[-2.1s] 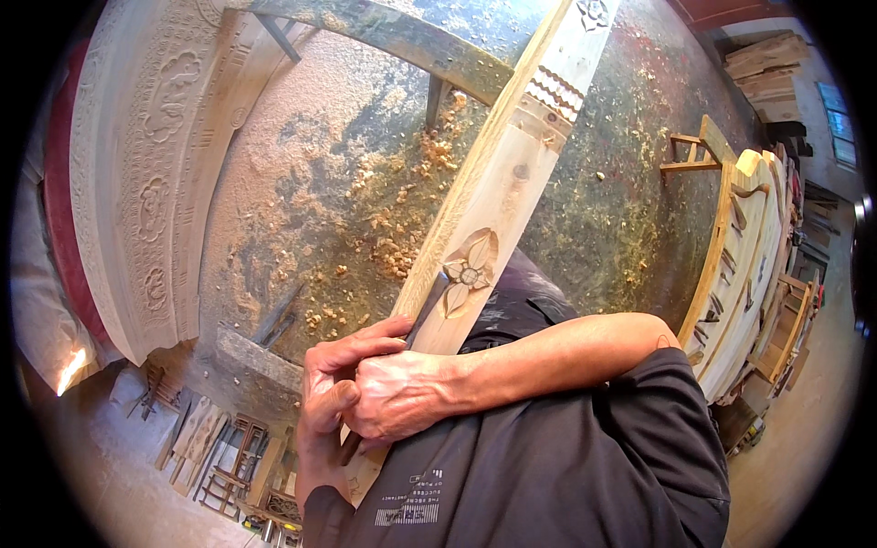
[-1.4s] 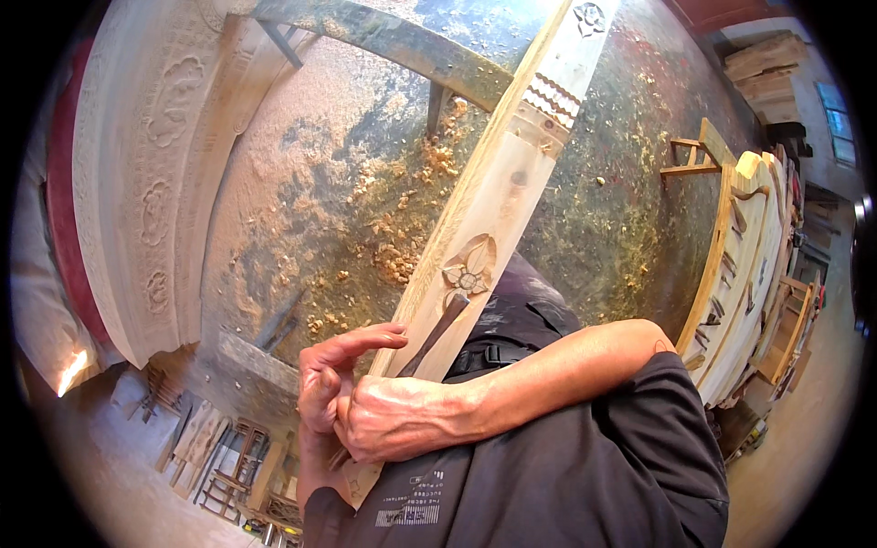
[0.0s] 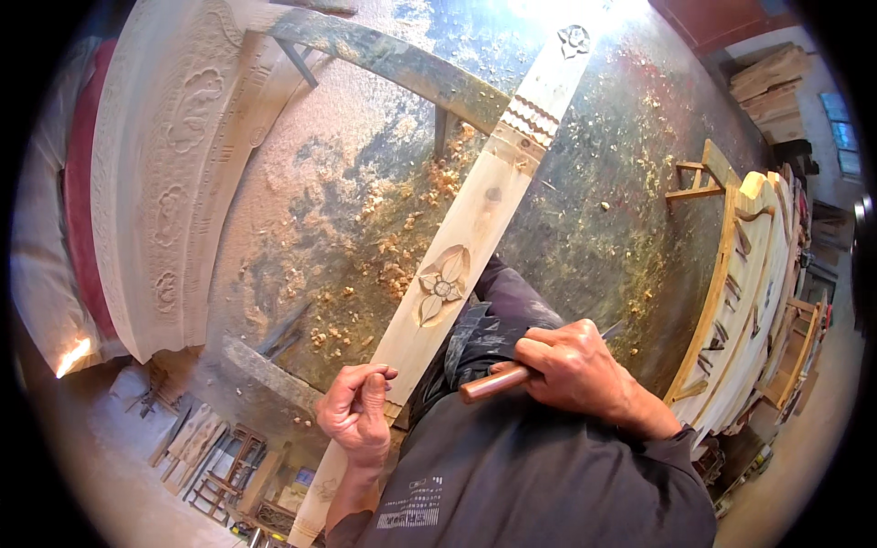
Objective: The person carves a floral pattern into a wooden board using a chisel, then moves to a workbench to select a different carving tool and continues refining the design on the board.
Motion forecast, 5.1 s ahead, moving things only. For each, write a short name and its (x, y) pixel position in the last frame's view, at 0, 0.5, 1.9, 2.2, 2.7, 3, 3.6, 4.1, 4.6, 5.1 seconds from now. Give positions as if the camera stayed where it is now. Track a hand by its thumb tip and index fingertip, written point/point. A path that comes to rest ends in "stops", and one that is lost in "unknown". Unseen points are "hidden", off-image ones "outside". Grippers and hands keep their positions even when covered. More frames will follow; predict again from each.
flat chisel with reddish-brown wooden handle: (543, 362) (536, 435) (550, 317) (545, 308) (545, 316) (546, 314) (543, 320) (551, 324) (548, 319) (553, 330)
left hand: (379, 373)/(384, 368) (489, 383)/(495, 354) (477, 323)/(488, 293) (479, 316)/(488, 292) (477, 327)/(490, 298) (481, 323)/(492, 299) (482, 325)/(494, 299) (487, 330)/(501, 311) (484, 324)/(492, 301) (486, 330)/(506, 297)
right hand: (514, 369)/(537, 367) (522, 505)/(526, 439) (563, 313)/(536, 304) (562, 302)/(533, 298) (561, 321)/(539, 307) (561, 315)/(538, 305) (562, 329)/(542, 315) (578, 319)/(549, 316) (567, 316)/(541, 310) (575, 339)/(557, 318)

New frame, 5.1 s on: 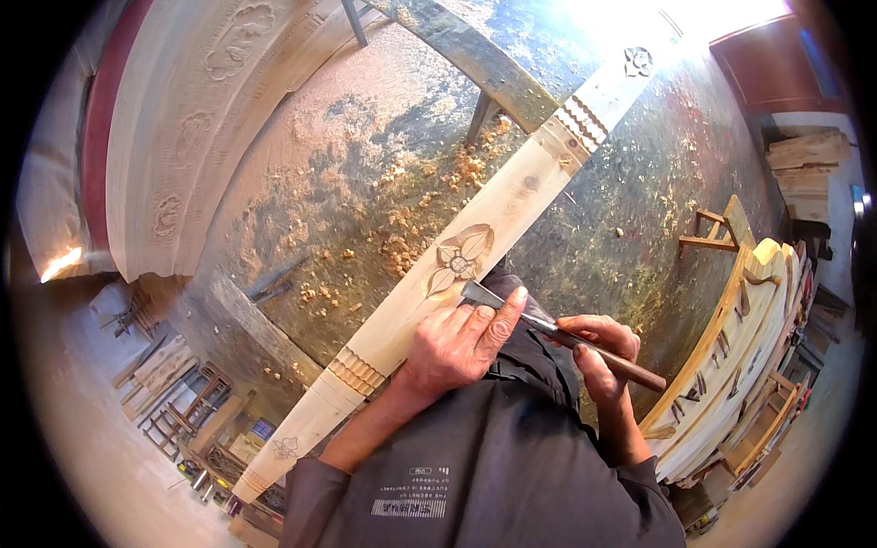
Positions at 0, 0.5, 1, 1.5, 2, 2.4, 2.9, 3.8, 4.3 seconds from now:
flat chisel with reddish-brown wooden handle: (558, 333) (567, 334) (560, 368) (436, 384) (421, 378) (418, 378) (403, 377) (366, 345) (399, 377)
left hand: (490, 317)/(520, 288) (496, 326)/(522, 293) (511, 337)/(515, 304) (480, 343)/(462, 310) (469, 333)/(449, 310) (465, 331)/(445, 310) (458, 325)/(441, 312) (424, 324)/(413, 293) (420, 347)/(410, 309)
right hand: (576, 348)/(563, 323) (591, 355)/(580, 326) (569, 498)/(532, 423) (405, 426)/(417, 425) (339, 436)/(394, 417) (339, 435)/(392, 418) (326, 425)/(374, 402) (283, 353)/(349, 346) (319, 414)/(369, 398)

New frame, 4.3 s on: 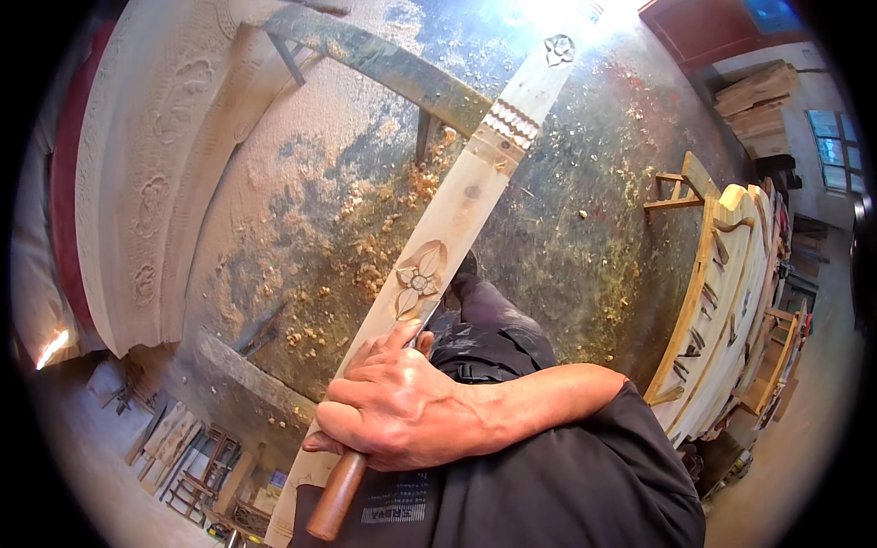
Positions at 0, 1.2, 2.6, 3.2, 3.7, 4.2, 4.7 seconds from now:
flat chisel with reddish-brown wooden handle: (386, 397) (521, 335) (517, 331) (514, 318) (530, 328) (516, 320) (521, 336)
left hand: (400, 367)/(386, 333) (455, 337)/(467, 309) (454, 338)/(464, 313) (454, 333)/(461, 307) (462, 355)/(474, 329) (452, 333)/(469, 308) (458, 344)/(475, 315)
right hand: (319, 444)/(361, 421) (540, 335)/(512, 325) (534, 339)/(513, 324) (527, 322)/(506, 313) (546, 333)/(525, 320) (532, 325)/(510, 313) (535, 348)/(516, 331)

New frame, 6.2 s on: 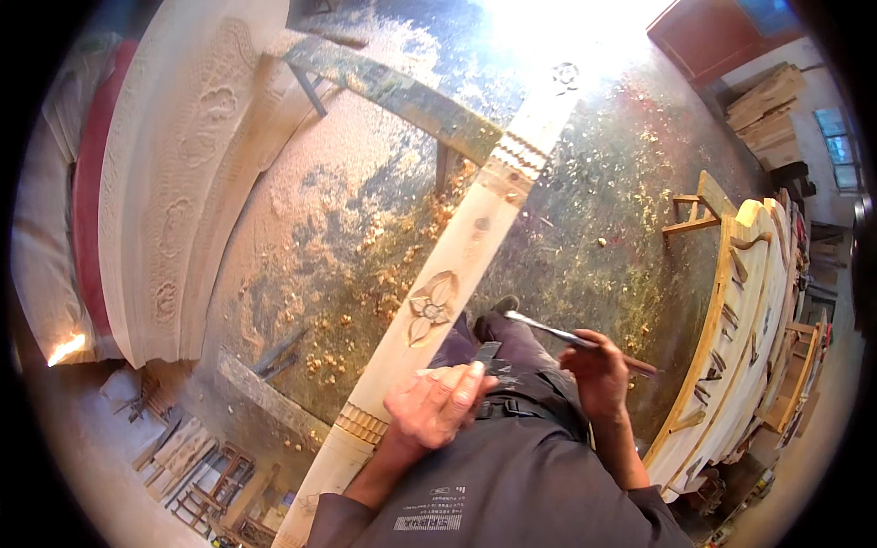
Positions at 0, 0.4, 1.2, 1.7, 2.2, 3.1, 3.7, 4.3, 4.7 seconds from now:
flat chisel with reddish-brown wooden handle: (581, 341) (590, 315) (635, 397) (687, 386) (714, 344) (725, 346) stops
left hand: (481, 378)/(477, 365) (479, 351)/(476, 343) (629, 308)/(626, 302) (601, 269)/(590, 270) (639, 316)/(625, 314) (676, 316)/(663, 314) (678, 310)/(668, 311) (673, 322)/(661, 320) (680, 319)/(669, 318)
right hand: (606, 340)/(576, 331) (597, 311)/(582, 304) (650, 397)/(648, 383) (697, 378)/(689, 380) (717, 336)/(713, 344) (730, 369)/(732, 374) (692, 380)/(688, 380) (677, 385)/(675, 389) (683, 384)/(679, 390)

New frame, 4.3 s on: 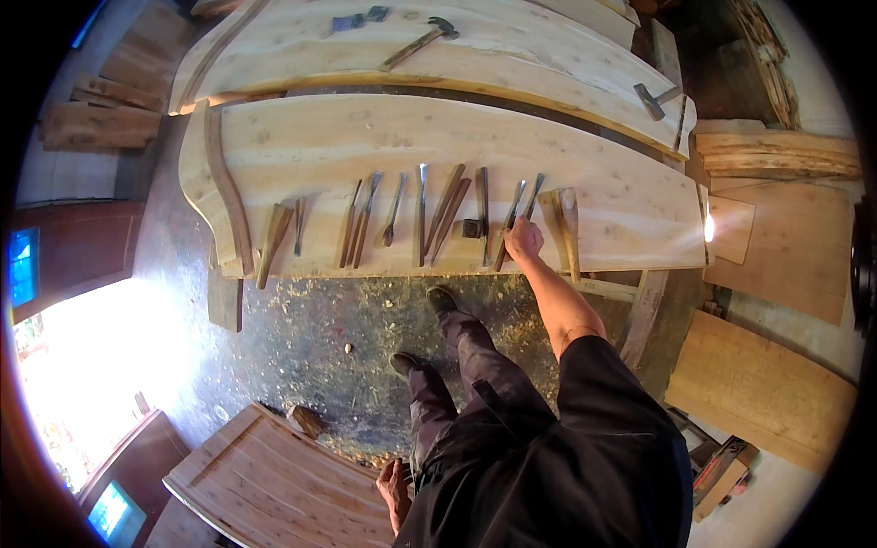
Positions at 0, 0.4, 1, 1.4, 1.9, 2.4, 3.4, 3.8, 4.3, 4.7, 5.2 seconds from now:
carving gouge with brown wooden handle: (508, 223) (516, 225) (522, 249) (514, 248) (520, 226) (430, 431) outside outside outside outside outside
left hand: (397, 458)/(400, 457) (391, 451)/(395, 450) (398, 443)/(401, 441) (402, 447)/(405, 445) (414, 450)/(418, 447) (422, 455)/(423, 448) outside outside outside outside outside
right hand: (513, 230)/(519, 233) (510, 233)/(520, 238) (536, 268)/(536, 258) (521, 252)/(521, 252) (507, 224)/(508, 227) (452, 395)/(448, 388) outside outside outside outside outside

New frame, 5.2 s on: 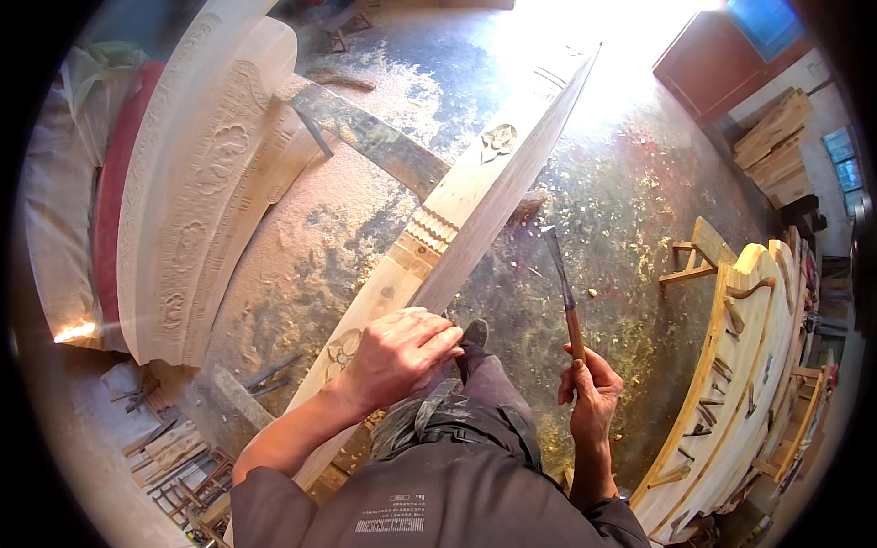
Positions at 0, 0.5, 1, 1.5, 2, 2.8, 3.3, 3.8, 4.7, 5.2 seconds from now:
carving gouge with brown wooden handle: (569, 301) (456, 394) (425, 418) (434, 404) (432, 393) (436, 378) (434, 377) (413, 420) (412, 429) (405, 430)
left hand: (459, 358)/(459, 338) (444, 426)/(459, 410) (415, 425)/(441, 414) (426, 415)/(454, 397) (429, 405)/(458, 385) (428, 387)/(456, 361) (429, 385)/(456, 362) (409, 435)/(437, 428) (411, 443)/(428, 434) (413, 447)/(422, 433)
right hand: (577, 359)/(568, 347) (500, 427)/(493, 414) (465, 456)/(464, 435) (481, 438)/(474, 415) (481, 422)/(471, 395) (619, 338)/(530, 335) (615, 346)/(522, 347) (460, 472)/(446, 450) (444, 472)/(436, 451) (456, 516)/(459, 462)

